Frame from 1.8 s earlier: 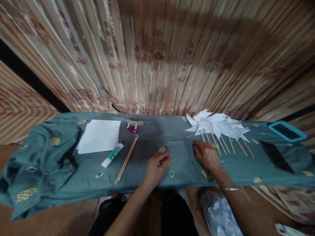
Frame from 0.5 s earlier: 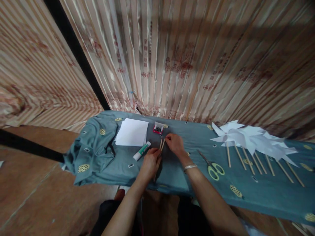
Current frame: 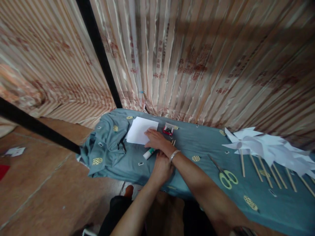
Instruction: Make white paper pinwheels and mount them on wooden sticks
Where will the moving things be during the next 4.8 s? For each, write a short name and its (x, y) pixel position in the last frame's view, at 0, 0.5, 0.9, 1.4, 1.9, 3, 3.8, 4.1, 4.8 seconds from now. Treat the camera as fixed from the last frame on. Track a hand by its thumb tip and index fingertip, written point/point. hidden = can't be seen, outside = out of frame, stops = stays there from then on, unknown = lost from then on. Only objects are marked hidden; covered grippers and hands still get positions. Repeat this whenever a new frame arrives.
bunch of wooden sticks: (173, 145) (172, 145) (172, 145) (171, 145) hidden (169, 158) stops
white square paper sheet: (143, 130) (143, 131) (142, 131) (160, 123) (182, 140) (189, 156) (196, 161) (197, 162) (197, 155)
left hand: (172, 163)/(174, 153) (174, 163)/(176, 155) (176, 163)/(179, 157) (177, 158)/(180, 151) (178, 148)/(176, 141) (179, 155)/(186, 154) (192, 171)/(191, 154) (191, 172)/(190, 153) (195, 172)/(187, 154)
right hand: (145, 148)/(144, 134) (146, 143)/(145, 136) (145, 136)/(146, 138) (175, 125)/(170, 129) (195, 157)/(187, 151) (189, 174)/(186, 170) (193, 157)/(191, 151) (195, 158)/(193, 152) (196, 159)/(193, 161)

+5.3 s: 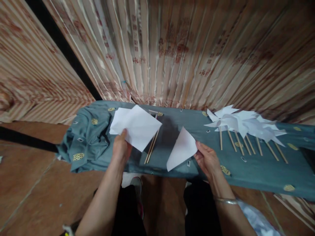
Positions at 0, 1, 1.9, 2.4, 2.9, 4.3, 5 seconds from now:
white square paper sheet: (183, 148) (193, 152) (180, 142) (183, 152) (183, 149) (177, 149) (178, 149)
white square paper sheet: (139, 127) (127, 123) stops
right hand: (197, 143)/(195, 144) (205, 142)/(203, 143) (202, 151)/(200, 140) (196, 164)/(187, 158) (190, 153)/(192, 140) (186, 151)/(183, 144) (187, 156)/(188, 144)

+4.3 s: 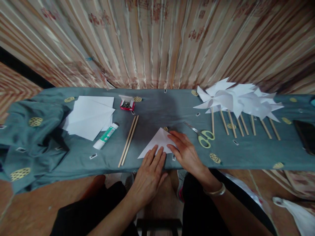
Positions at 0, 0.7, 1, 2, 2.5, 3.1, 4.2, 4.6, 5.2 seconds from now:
white square paper sheet: (158, 144) (159, 143) (163, 145) (188, 121) (169, 142) (164, 149) (161, 145) (160, 143) (159, 143)
left hand: (164, 172)/(167, 155) (161, 170)/(165, 155) (146, 171)/(149, 159) (158, 164)/(165, 152) (160, 159)/(167, 154) (152, 167)/(161, 162) (148, 150)/(147, 139) (165, 167)/(170, 153) (168, 169)/(168, 150)
right hand: (169, 146)/(166, 137) (170, 150)/(172, 135) (184, 148)/(184, 135) (203, 140)/(201, 141) (170, 172)/(166, 164) (182, 161)/(174, 157) (177, 149)/(174, 147) (176, 146)/(174, 146) (175, 144)/(175, 144)

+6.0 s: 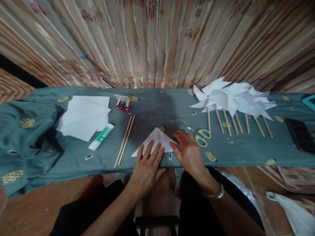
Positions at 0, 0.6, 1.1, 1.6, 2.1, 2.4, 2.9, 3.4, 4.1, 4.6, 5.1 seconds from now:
white square paper sheet: (156, 142) (156, 142) (157, 142) (158, 144) (158, 144) (158, 144) (159, 133) (157, 144) (154, 141) (153, 146) (134, 114)
green-handled scissors: (199, 134) (199, 134) (199, 134) (199, 134) (199, 134) (199, 134) (199, 134) (199, 134) (199, 134) (196, 133) (185, 132)
left hand: (165, 167)/(165, 148) (164, 168)/(163, 149) (150, 169)/(153, 152) (139, 173)/(140, 156) (139, 173)/(140, 156) (139, 172)/(140, 156) (134, 158)/(128, 140) (139, 151)/(138, 149) (125, 139)/(139, 144) (140, 143)/(140, 139) (118, 122)/(118, 115)
right hand: (170, 142)/(170, 137) (166, 150)/(170, 135) (162, 150)/(171, 133) (184, 148)/(183, 135) (179, 149)/(178, 138) (175, 150)/(173, 143) (181, 144)/(181, 144) (180, 149)/(180, 149) (176, 156)/(175, 157) (199, 138)/(193, 132) (190, 140)/(190, 132)

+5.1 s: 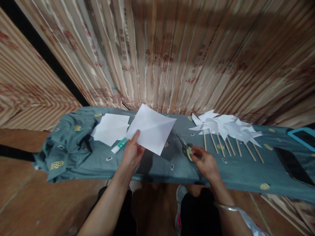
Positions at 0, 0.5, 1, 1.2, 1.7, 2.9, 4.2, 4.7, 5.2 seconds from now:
white square paper sheet: (150, 128) (132, 122) (143, 124) (145, 124) (145, 125) (145, 125) (143, 125) (147, 127) (147, 127)
green-handled scissors: (186, 149) (164, 156) (157, 161) (156, 160) stops
left hand: (139, 132)/(140, 128) (121, 126)/(120, 122) (132, 128)/(132, 125) (135, 128)/(136, 126) (134, 129)/(134, 126) (134, 129)/(134, 126) (132, 129)/(132, 125) (137, 130)/(137, 129) (138, 130)/(137, 129)
right hand: (189, 154)/(190, 148) (163, 159)/(157, 153) (156, 167)/(149, 159) (156, 165)/(149, 158) (157, 164)/(150, 158) (156, 164)/(149, 159) (152, 166)/(150, 159) (155, 164)/(150, 157) (154, 164)/(151, 158)

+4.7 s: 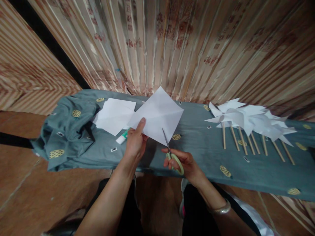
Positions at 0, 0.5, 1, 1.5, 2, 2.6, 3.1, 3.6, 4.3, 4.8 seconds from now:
white square paper sheet: (158, 115) (159, 115) (162, 119) (164, 120) (165, 120) (166, 120) (166, 120) (166, 121) (170, 134) (196, 136)
green-handled scissors: (171, 154) (171, 154) (171, 154) (172, 153) (174, 152) (174, 153) (174, 153) (174, 154) (223, 145) (217, 142)
left hand: (146, 118)/(146, 117) (147, 118)/(146, 118) (149, 119)/(148, 118) (152, 121)/(152, 120) (154, 122)/(153, 121) (154, 122)/(153, 121) (154, 122)/(153, 120) (156, 122)/(154, 121) (159, 128)/(158, 126) (181, 142)/(184, 133)
right hand: (168, 161)/(161, 151) (167, 161)/(161, 152) (167, 160)/(163, 152) (169, 157)/(164, 150) (170, 157)/(165, 149) (170, 156)/(165, 150) (170, 156)/(166, 149) (170, 156)/(165, 149) (210, 153)/(209, 142) (205, 143)/(209, 137)

